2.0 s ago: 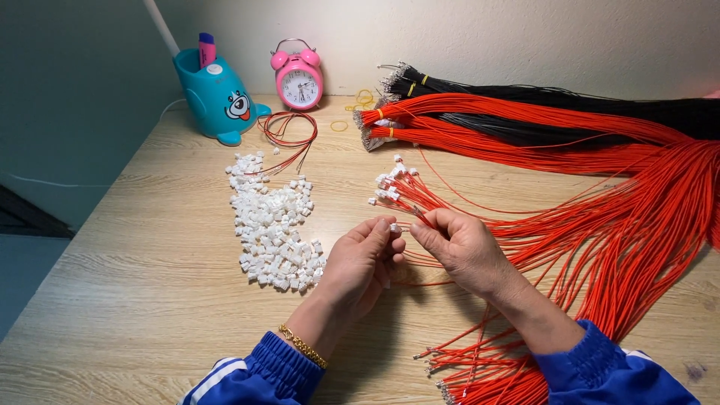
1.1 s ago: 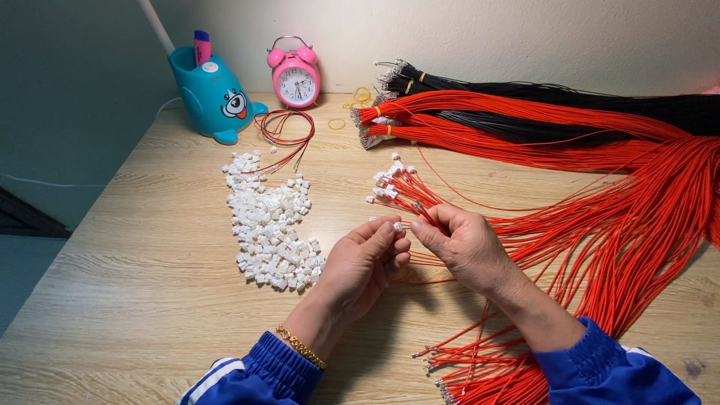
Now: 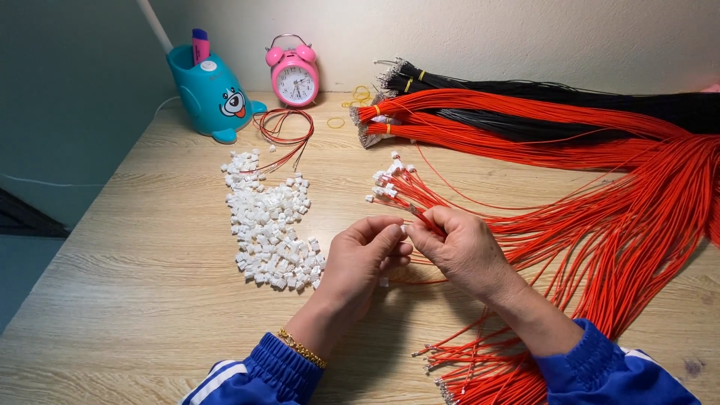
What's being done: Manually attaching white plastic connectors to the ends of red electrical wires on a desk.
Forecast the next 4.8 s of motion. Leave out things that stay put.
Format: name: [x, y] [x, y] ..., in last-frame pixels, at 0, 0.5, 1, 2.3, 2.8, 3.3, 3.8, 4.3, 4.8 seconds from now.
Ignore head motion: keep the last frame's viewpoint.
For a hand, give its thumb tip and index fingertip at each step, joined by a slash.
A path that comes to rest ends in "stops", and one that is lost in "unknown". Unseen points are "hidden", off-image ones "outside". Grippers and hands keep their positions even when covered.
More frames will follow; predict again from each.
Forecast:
white plastic connector: [403, 230] hidden hidden [382, 247] [382, 247] [382, 247] hidden hidden hidden
left hand: [400, 227]/[401, 222] [395, 225]/[396, 218] [408, 225]/[405, 219] [308, 223]/[314, 213] [335, 275]/[329, 255] [343, 243]/[341, 231] [407, 241]/[394, 228] [390, 230]/[389, 222] [394, 233]/[391, 224]
right hand: [413, 232]/[417, 241] [414, 219]/[414, 232] [404, 237]/[401, 246] [420, 220]/[416, 221] [418, 218]/[414, 219] [418, 221]/[413, 222] [412, 232]/[409, 232] [412, 235]/[412, 231] [412, 237]/[412, 233]

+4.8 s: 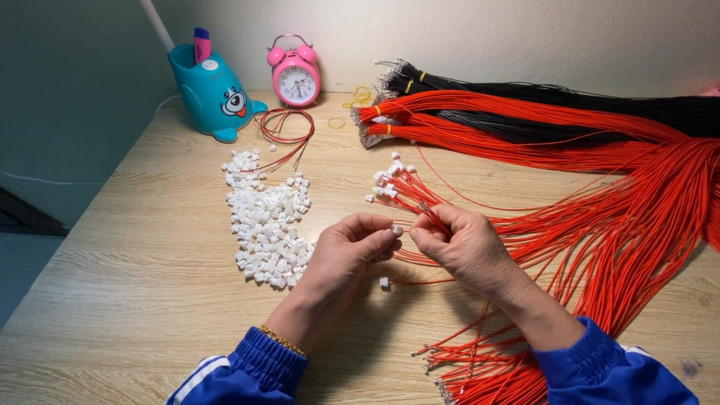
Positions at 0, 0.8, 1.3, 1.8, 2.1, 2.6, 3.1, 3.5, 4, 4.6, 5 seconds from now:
small bunch of red wires: [434, 218] [416, 220] [416, 218] [411, 240] [411, 245] [412, 240] [419, 239] [418, 224] [423, 217] [432, 218] [425, 217]
white plastic connector: [397, 231] [389, 242] [384, 250] [384, 250] [384, 250] [389, 249] [394, 255] hidden hidden hidden hidden
left hand: [393, 232]/[391, 223] [400, 236]/[400, 222] [388, 228]/[394, 218] [362, 233]/[370, 220] [376, 249]/[381, 237] [381, 246]/[388, 246] [381, 241]/[388, 237] [379, 239]/[383, 219] [322, 249]/[322, 244] [348, 216]/[349, 218] [384, 216]/[394, 214]
right hand: [411, 236]/[412, 232] [411, 231]/[404, 231] [413, 229]/[408, 231] [400, 253]/[403, 249] [405, 258]/[406, 254] [402, 260]/[415, 260] [413, 255]/[414, 263] [411, 242]/[406, 239] [415, 227]/[410, 226] [415, 227]/[412, 224] [416, 226]/[412, 230]

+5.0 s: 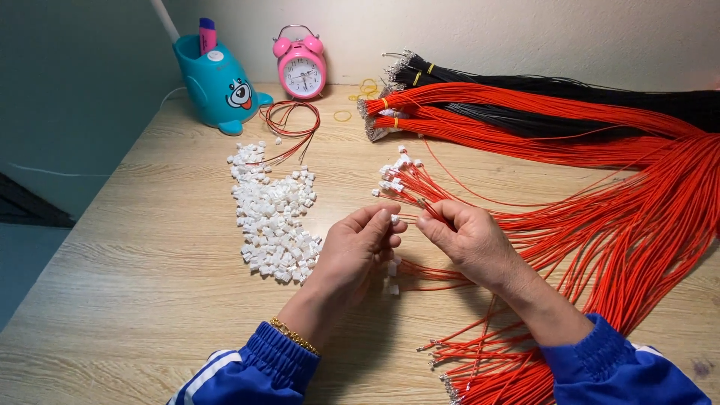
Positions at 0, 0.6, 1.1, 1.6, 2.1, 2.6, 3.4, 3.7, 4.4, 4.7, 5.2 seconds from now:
small bunch of red wires: [431, 211] [435, 213] [429, 221] [426, 216] [416, 221] [418, 216] [429, 210] [427, 208] [427, 208] [427, 208] [439, 198]
left hand: [390, 210]/[400, 208] [395, 215]/[404, 215] [400, 216]/[406, 217] [401, 215]/[403, 215] [405, 214]/[402, 203] [403, 221]/[403, 218] [389, 216]/[391, 210] [304, 219]/[307, 211] [298, 228]/[298, 233] [296, 231]/[299, 239] [402, 204]/[404, 194]
right hand: [422, 220]/[418, 225] [416, 225]/[420, 229] [413, 232]/[415, 234] [414, 223]/[410, 229] [406, 228]/[402, 233] [410, 217]/[416, 234] [420, 219]/[420, 218] [424, 214]/[421, 218] [419, 215]/[417, 218] [420, 213]/[418, 217] [431, 202]/[425, 213]

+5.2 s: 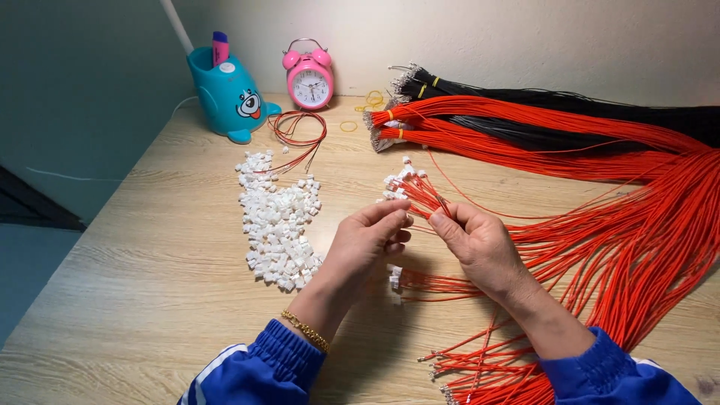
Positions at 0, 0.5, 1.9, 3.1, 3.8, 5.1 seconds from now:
small bunch of red wires: [442, 208] [437, 218] [434, 229] [422, 224] [439, 221] [437, 221]
left hand: [406, 213]/[408, 204] [402, 217]/[408, 217] [405, 218]/[408, 224] [411, 222]/[410, 217] [408, 224]/[407, 219] [327, 205]/[331, 206]
right hand: [434, 212]/[429, 222] [424, 223]/[423, 232] [417, 232]/[419, 234] [411, 234]/[409, 237] [421, 230]/[421, 227] [424, 229]/[423, 227]

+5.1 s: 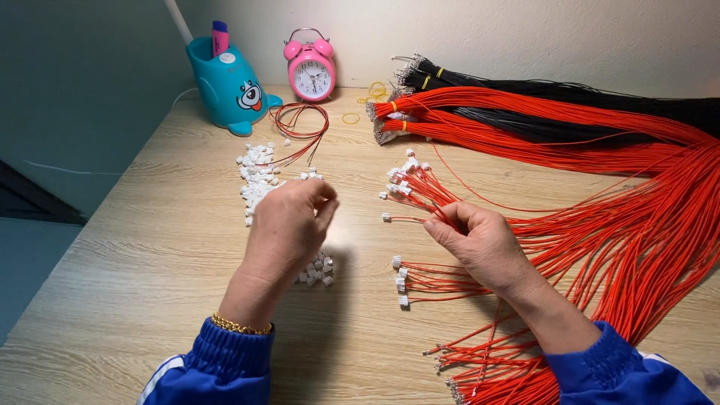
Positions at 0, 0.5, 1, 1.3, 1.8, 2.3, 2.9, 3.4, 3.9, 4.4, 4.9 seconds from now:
left hand: [332, 200]/[335, 200] [412, 226]/[410, 218] [404, 227]/[408, 213] [408, 230]/[407, 215] [408, 231]/[405, 214] [406, 231]/[404, 214] [404, 230]/[402, 213] [408, 233]/[406, 216] [411, 232]/[407, 218] stops
right hand: [430, 224]/[428, 222] [428, 228]/[428, 223] [429, 229]/[429, 223] [427, 232]/[427, 226] [426, 238]/[429, 234] [422, 239]/[426, 238] [426, 234]/[430, 232] [428, 239]/[429, 235] [426, 239]/[426, 234] [426, 239]/[428, 236] [422, 242]/[423, 239]

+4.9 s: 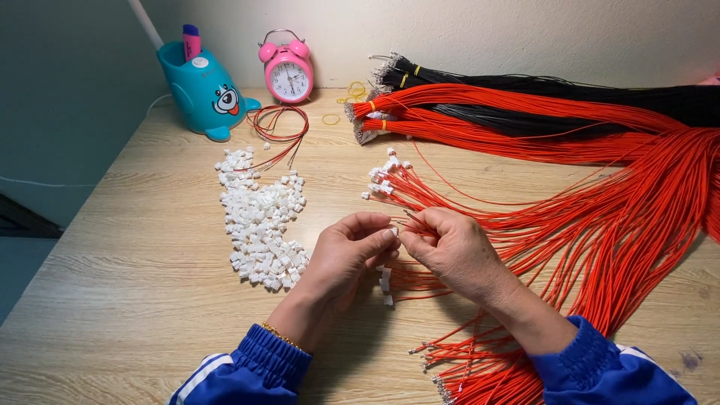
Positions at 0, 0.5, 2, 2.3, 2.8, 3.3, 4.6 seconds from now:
white plastic connector: [394, 231] hidden [378, 255] hidden hidden hidden hidden
left hand: [394, 233]/[389, 222] [391, 226]/[384, 207] [318, 237]/[317, 235] [398, 238]/[396, 226] [395, 235]/[390, 216] stops
right hand: [403, 241]/[404, 238] [406, 229]/[401, 231] [410, 225]/[408, 223] [410, 230]/[409, 228] [412, 235]/[411, 235] [410, 237]/[413, 237] [405, 240]/[401, 238]

